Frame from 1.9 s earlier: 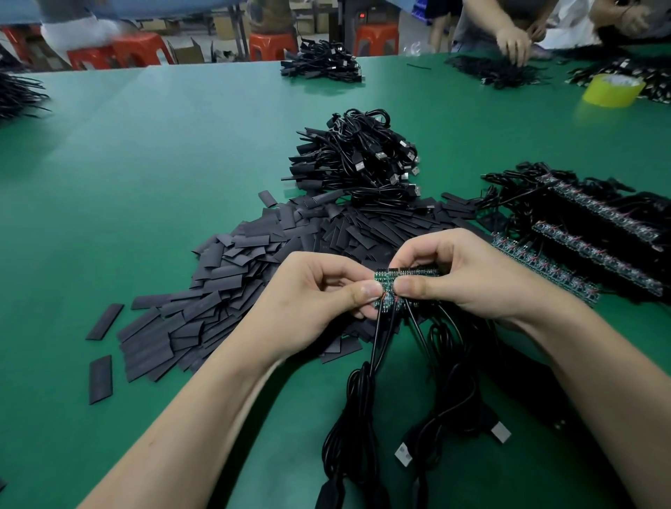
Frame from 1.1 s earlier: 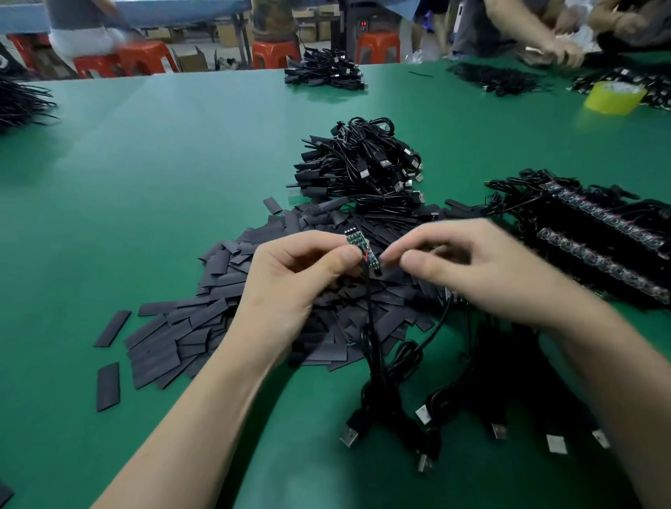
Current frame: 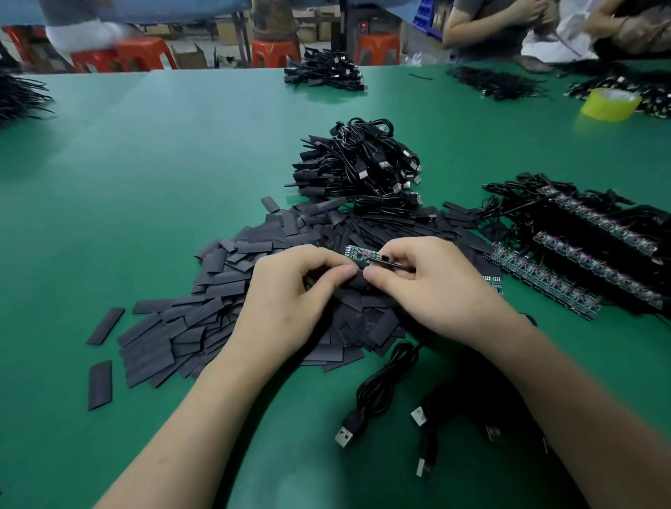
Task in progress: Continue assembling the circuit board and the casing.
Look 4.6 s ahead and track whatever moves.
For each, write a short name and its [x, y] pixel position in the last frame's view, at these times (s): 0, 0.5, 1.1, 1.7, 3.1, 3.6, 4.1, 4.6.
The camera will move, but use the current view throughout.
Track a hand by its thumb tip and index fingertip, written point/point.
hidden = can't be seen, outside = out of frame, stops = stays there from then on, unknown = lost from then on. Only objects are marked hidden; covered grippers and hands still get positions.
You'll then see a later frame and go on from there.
small green circuit board with USB cable: [363, 255] [376, 242] [376, 246] [369, 270] [360, 274] [362, 270] [355, 265] [356, 268]
flat black sleeve casing: [333, 272] [336, 256] [335, 257] [342, 272] [352, 275] [350, 271] stops
left hand: [350, 268]/[356, 268] [342, 263]/[341, 243] [341, 264]/[340, 248] [346, 279]/[348, 259] [362, 277]/[362, 260] [359, 272]/[359, 256] [354, 269]/[354, 251] [357, 272]/[357, 256]
right hand: [363, 267]/[378, 282] [391, 235]/[400, 274] [390, 237]/[408, 277] [380, 256]/[404, 291] [372, 268]/[374, 294] [383, 265]/[380, 286] [378, 263]/[369, 286] [377, 266]/[374, 292]

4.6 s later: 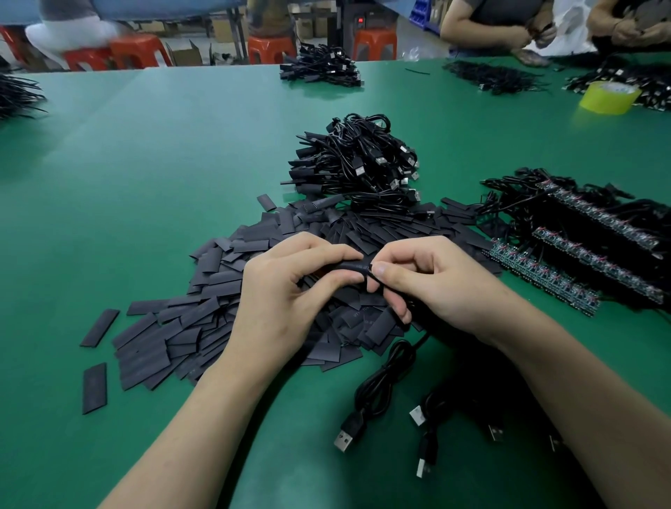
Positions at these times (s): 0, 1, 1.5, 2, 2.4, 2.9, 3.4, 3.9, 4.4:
small green circuit board with USB cable: [353, 267] [353, 247] [350, 249] [349, 250] [344, 254] [345, 251] [347, 250] [336, 242] [341, 91]
flat black sleeve casing: [348, 267] [350, 246] [347, 248] [347, 249] [343, 253] [344, 250] [345, 249] [334, 241] [339, 91]
left hand: [354, 270]/[354, 254] [341, 253]/[332, 237] [339, 249]/[331, 237] [352, 260]/[341, 250] [346, 263]/[333, 260] [336, 250]/[331, 233] [344, 255]/[333, 232] [309, 234]/[313, 230] [351, 253]/[354, 250]
right hand: [374, 264]/[372, 291] [377, 253]/[368, 277] [373, 256]/[365, 279] [372, 257]/[370, 275] [359, 262]/[359, 270] [363, 256]/[350, 244] [369, 254]/[357, 253] [361, 266]/[362, 270] [366, 92]/[365, 104]

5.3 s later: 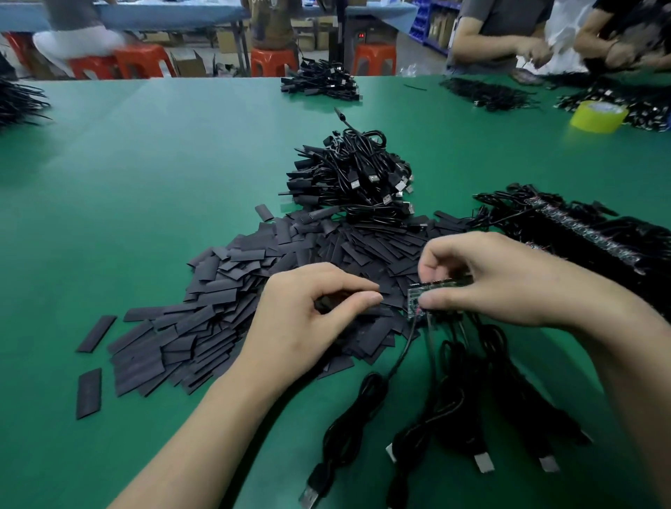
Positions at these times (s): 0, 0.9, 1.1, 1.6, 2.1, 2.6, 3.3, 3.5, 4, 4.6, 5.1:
strip of joined circuit boards with cables: [440, 297] [405, 307] [406, 307] [408, 307] [415, 304] hidden hidden hidden hidden hidden hidden
small green circuit board with USB cable: [414, 300] [376, 308] [376, 308] [377, 308] [380, 306] [360, 271] [374, 251] [370, 258] [382, 244] [379, 254] [372, 272]
flat black sleeve casing: hidden hidden hidden hidden hidden hidden hidden hidden [358, 270] [343, 261] [357, 275]
left hand: [373, 293]/[376, 287] [375, 303]/[382, 305] [375, 304]/[380, 307] [375, 302]/[380, 306] [374, 301]/[382, 308] [356, 270]/[359, 275] [366, 294]/[369, 286] [354, 277]/[359, 277] [354, 274]/[350, 259] [345, 267]/[342, 254] [355, 276]/[354, 260]
right hand: [413, 303]/[426, 288] [387, 306]/[387, 303] [386, 306]/[387, 302] [387, 303]/[389, 299] [384, 302]/[388, 300] [373, 285]/[370, 287] [369, 262]/[391, 267] [365, 275]/[380, 274] [388, 249]/[394, 275] [398, 244]/[399, 288] [386, 259]/[396, 303]

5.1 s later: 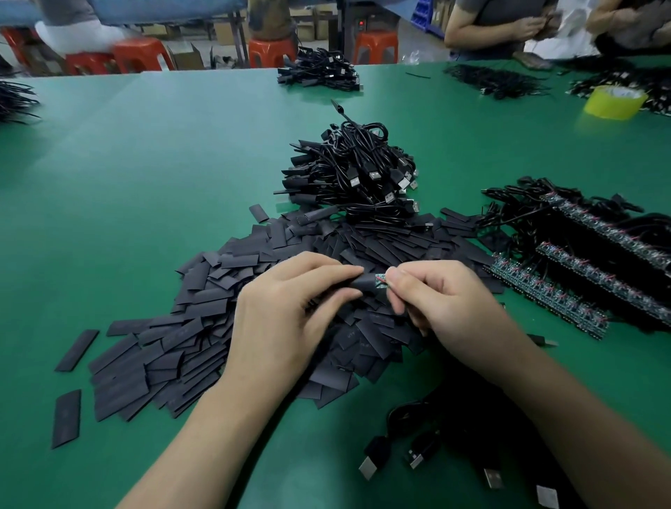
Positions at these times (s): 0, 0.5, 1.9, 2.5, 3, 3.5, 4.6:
small green circuit board with USB cable: [372, 281] [372, 284] [369, 283] [368, 285] [365, 293] [365, 287] [369, 286]
left hand: [353, 284]/[353, 267] [359, 289]/[356, 270] [357, 288]/[355, 270] [360, 290]/[355, 270] [365, 299]/[362, 278] [356, 293]/[357, 270] [361, 291]/[362, 271]
right hand: [388, 265]/[400, 313] [388, 271]/[395, 318] [385, 285]/[393, 288] [380, 291]/[386, 291] [376, 295]/[380, 296] [387, 285]/[382, 291] [385, 279]/[388, 299]

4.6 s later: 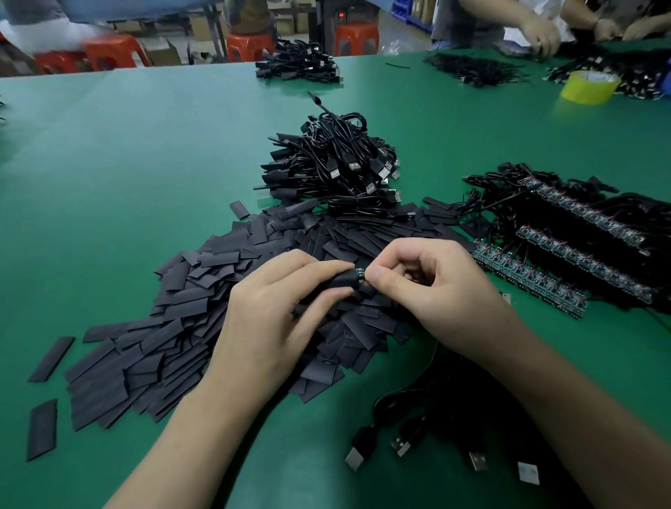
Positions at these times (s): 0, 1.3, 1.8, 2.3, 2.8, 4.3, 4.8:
small green circuit board with USB cable: [350, 277] [346, 264] [340, 269] [338, 271] [349, 279] stops
flat black sleeve casing: [338, 280] [338, 257] [333, 262] [332, 263] [335, 282] stops
left hand: [342, 283]/[343, 263] [341, 276]/[327, 260] [332, 283]/[325, 277] [326, 279]/[320, 269] [341, 287]/[334, 266] [345, 286]/[346, 269] [346, 289]/[350, 270]
right hand: [366, 270]/[371, 289] [362, 271]/[364, 295] [349, 284]/[356, 299] [349, 285]/[360, 300] [365, 272]/[369, 293] [364, 278]/[365, 299] [368, 278]/[371, 300]

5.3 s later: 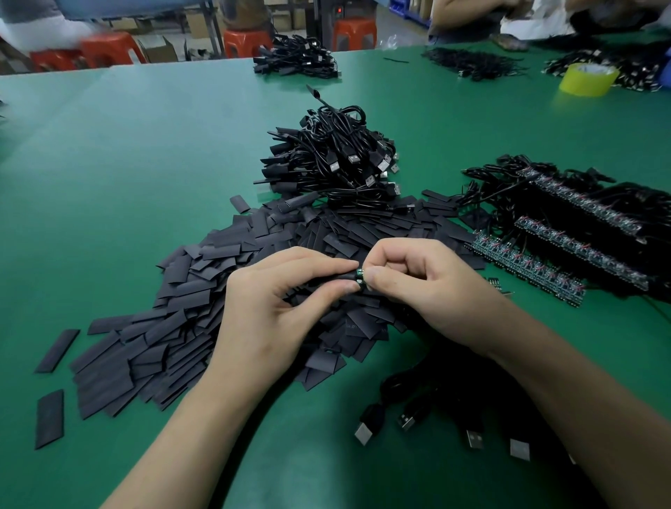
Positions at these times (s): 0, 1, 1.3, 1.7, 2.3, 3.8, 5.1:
small green circuit board with USB cable: [350, 277] [360, 258] [352, 255] [358, 252] [360, 252] [357, 266] [347, 270]
flat black sleeve casing: [339, 278] [319, 263] [318, 255] [314, 260] [317, 263] [332, 272] [333, 272]
left hand: [348, 280]/[352, 261] [314, 256]/[329, 254] [312, 252]/[340, 237] [327, 265]/[342, 241] [330, 266]/[344, 236] [347, 282]/[350, 256] [353, 276]/[353, 250]
right hand: [364, 272]/[368, 292] [386, 255]/[389, 277] [372, 249]/[378, 271] [377, 247]/[385, 273] [378, 249]/[392, 274] [370, 260]/[381, 281] [365, 264]/[361, 285]

